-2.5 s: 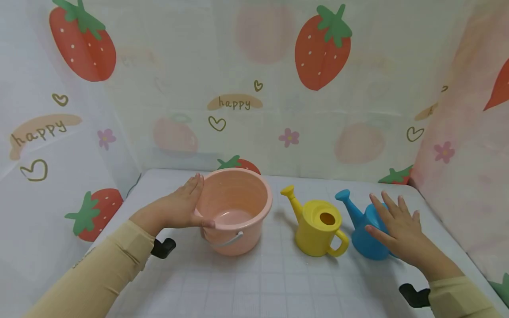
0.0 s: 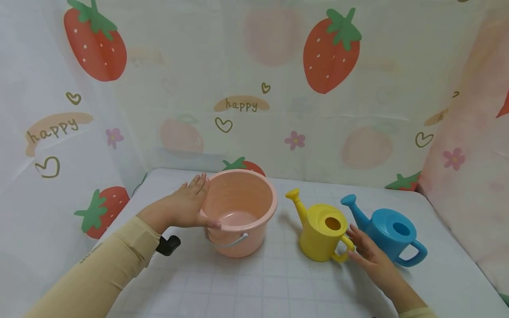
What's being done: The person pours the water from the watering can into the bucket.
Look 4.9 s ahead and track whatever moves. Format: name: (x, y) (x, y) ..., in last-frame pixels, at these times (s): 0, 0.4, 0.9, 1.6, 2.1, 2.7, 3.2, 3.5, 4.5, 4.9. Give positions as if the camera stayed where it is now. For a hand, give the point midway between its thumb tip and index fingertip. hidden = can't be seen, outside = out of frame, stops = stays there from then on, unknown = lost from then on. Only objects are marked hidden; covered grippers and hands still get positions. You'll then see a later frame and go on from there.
yellow watering can: (322, 233) (322, 233) (322, 233) (321, 233) (322, 232) (326, 233) (326, 232) (328, 228) (329, 209) (332, 195)
right hand: (336, 229) (334, 231) (332, 235) (330, 238) (332, 232) (340, 231) (341, 227) (344, 223) (346, 204) (351, 189)

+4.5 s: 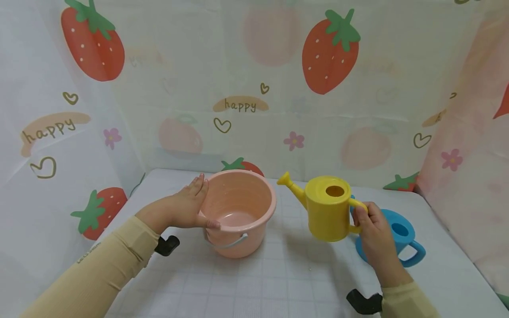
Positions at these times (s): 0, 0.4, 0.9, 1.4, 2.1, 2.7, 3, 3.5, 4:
yellow watering can: (328, 209) (331, 195) (330, 186) (321, 190) (314, 192) (310, 191) (310, 189) stops
right hand: (345, 204) (350, 190) (350, 178) (338, 177) (328, 178) (319, 175) (319, 171) stops

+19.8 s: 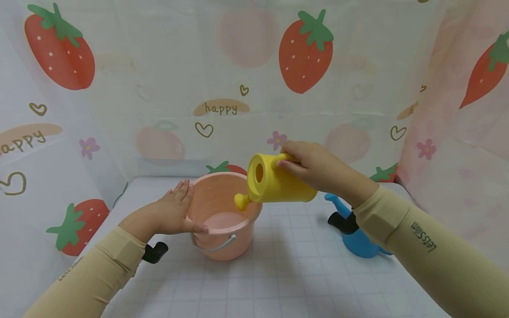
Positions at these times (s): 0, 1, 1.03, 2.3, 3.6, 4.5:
yellow watering can: (282, 178) (280, 177) (280, 177) (271, 172) (266, 173) (266, 171)
right hand: (276, 167) (271, 165) (271, 165) (261, 164) stops

